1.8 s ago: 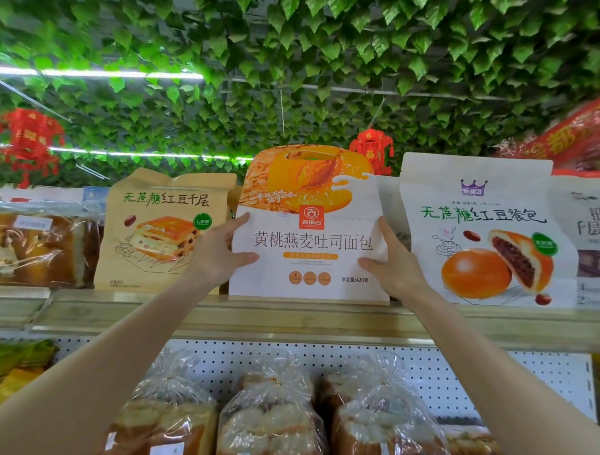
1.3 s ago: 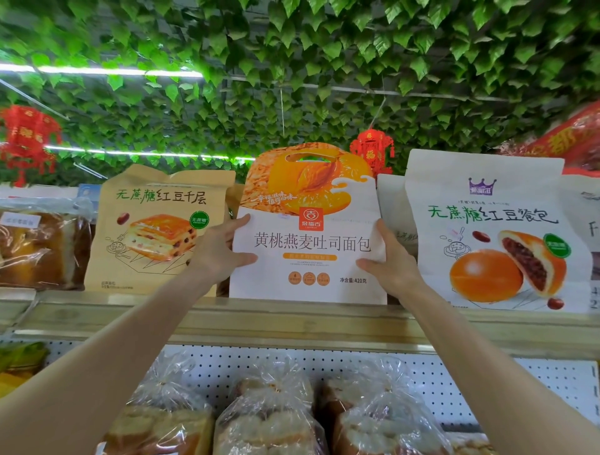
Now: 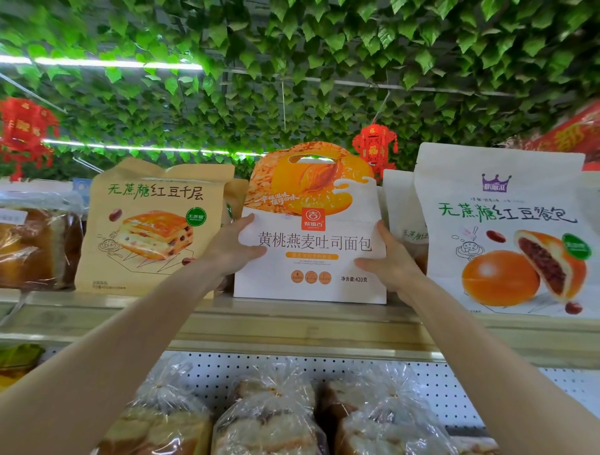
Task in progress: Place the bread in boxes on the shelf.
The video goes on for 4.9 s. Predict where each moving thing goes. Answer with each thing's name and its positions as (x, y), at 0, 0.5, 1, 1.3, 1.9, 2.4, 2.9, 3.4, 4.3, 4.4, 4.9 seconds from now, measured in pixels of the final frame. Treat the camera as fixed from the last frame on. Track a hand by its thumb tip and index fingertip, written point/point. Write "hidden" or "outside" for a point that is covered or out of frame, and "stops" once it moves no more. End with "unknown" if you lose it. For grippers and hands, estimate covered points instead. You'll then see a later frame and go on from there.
left hand: (263, 244)/(250, 211) (269, 236)/(256, 210) (352, 264)/(337, 234) (519, 328)/(481, 279) outside outside outside unknown
right hand: (355, 261)/(380, 222) (355, 249)/(376, 228) (441, 261)/(450, 243) outside unknown

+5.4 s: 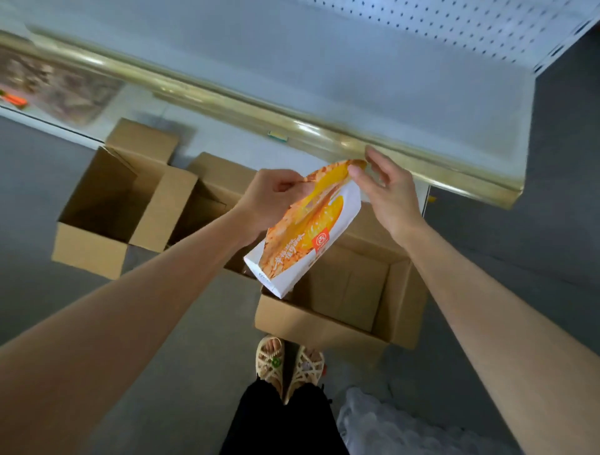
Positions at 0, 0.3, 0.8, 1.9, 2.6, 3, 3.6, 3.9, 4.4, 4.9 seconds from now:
orange and white peach oat toast bag: (305, 230) (271, 170) hidden hidden hidden hidden hidden hidden hidden hidden
left hand: (310, 190)/(308, 199) outside/(245, 14) unknown
right hand: (349, 164)/(364, 145) (347, 2)/outside unknown

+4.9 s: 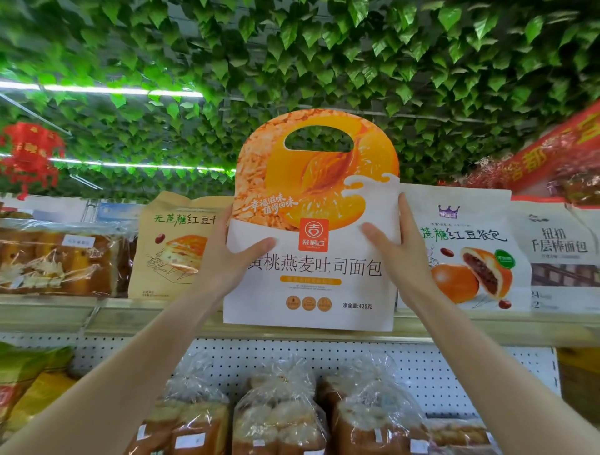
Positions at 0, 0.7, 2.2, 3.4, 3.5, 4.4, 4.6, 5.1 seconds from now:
orange and white peach oat toast bag: (314, 226) (315, 225) (319, 230) (317, 237) (318, 237) (315, 239) stops
left hand: (274, 233)/(236, 195) (259, 270)/(240, 234) (279, 273)/(252, 228) (277, 281)/(266, 233) (274, 276)/(267, 231) (273, 274)/(266, 230) (272, 277)/(265, 232) (272, 273)/(255, 238)
right hand: (365, 220)/(394, 184) (367, 276)/(398, 224) (352, 276)/(385, 225) (353, 283)/(373, 234) (350, 281)/(369, 233) (348, 277)/(363, 233) (349, 279)/(364, 234) (348, 274)/(369, 238)

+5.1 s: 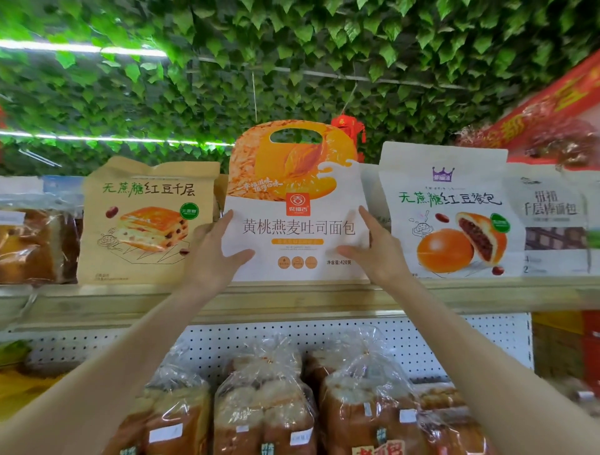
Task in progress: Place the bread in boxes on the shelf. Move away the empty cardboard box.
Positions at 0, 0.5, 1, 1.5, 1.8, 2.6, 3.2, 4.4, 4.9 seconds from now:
white red bean bun bag: (450, 211) (450, 211) (466, 212) (460, 212) (453, 212) (473, 211) (530, 215) hidden hidden
left hand: (252, 247)/(230, 207) (361, 248)/(342, 220) (424, 253)/(394, 224) (417, 250)/(382, 228) (413, 250)/(377, 231) (428, 258)/(392, 231) (526, 340)/(479, 306) outside outside
right hand: (339, 245)/(361, 204) (448, 237)/(458, 218) (517, 240)/(534, 212) (504, 246)/(524, 217) (498, 246)/(517, 217) (507, 252)/(525, 219) (593, 315)/(576, 287) outside outside

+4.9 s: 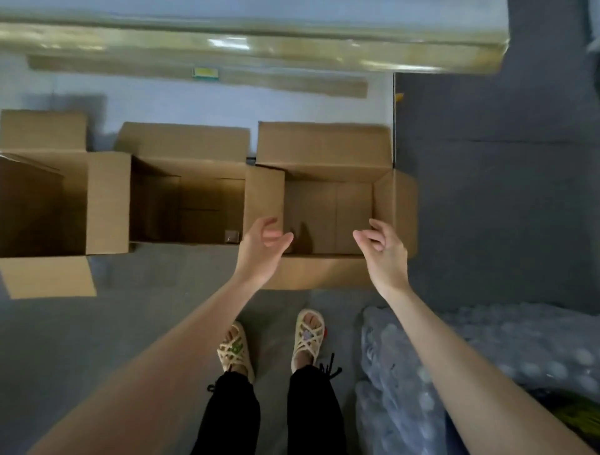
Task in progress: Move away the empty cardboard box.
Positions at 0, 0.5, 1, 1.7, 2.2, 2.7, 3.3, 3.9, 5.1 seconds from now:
open brown cardboard box: (328, 214) (328, 214) (328, 214) (338, 233) (344, 239) (361, 249) (361, 251) (365, 258) (391, 253)
left hand: (291, 231)/(276, 214) (284, 263)/(270, 258) (275, 256)/(256, 260) (314, 294)/(309, 300) (312, 293)/(309, 306) (317, 273)/(301, 259) (313, 262)/(296, 240) (318, 256)/(293, 233) (306, 284)/(291, 262)
right hand: (356, 231)/(368, 219) (327, 261)/(337, 258) (302, 263)/(317, 267) (323, 277)/(340, 287) (324, 293)/(330, 290) (364, 309)/(368, 302) (357, 314)/(365, 311) (373, 325)/(375, 321) (408, 371)/(416, 364)

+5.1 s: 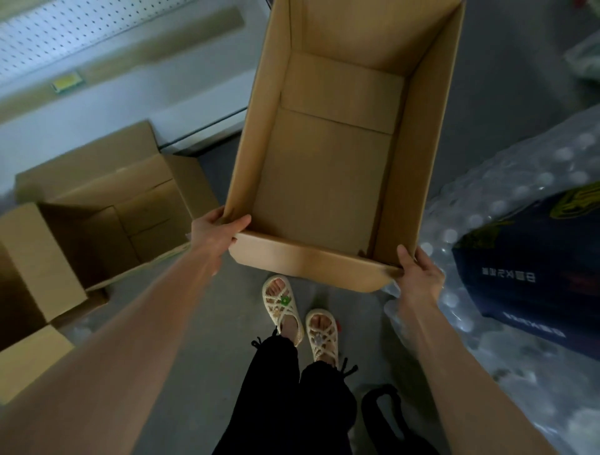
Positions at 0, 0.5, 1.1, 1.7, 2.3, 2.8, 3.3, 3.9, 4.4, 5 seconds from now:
open brown cardboard box: (333, 150) (340, 165) (252, 271) hidden hidden hidden hidden hidden hidden hidden
left hand: (251, 217)/(230, 207) (233, 280)/(209, 261) outside/(106, 414) outside unknown
right hand: (398, 247)/(405, 239) (459, 277)/(462, 263) (490, 381)/(488, 337) outside unknown

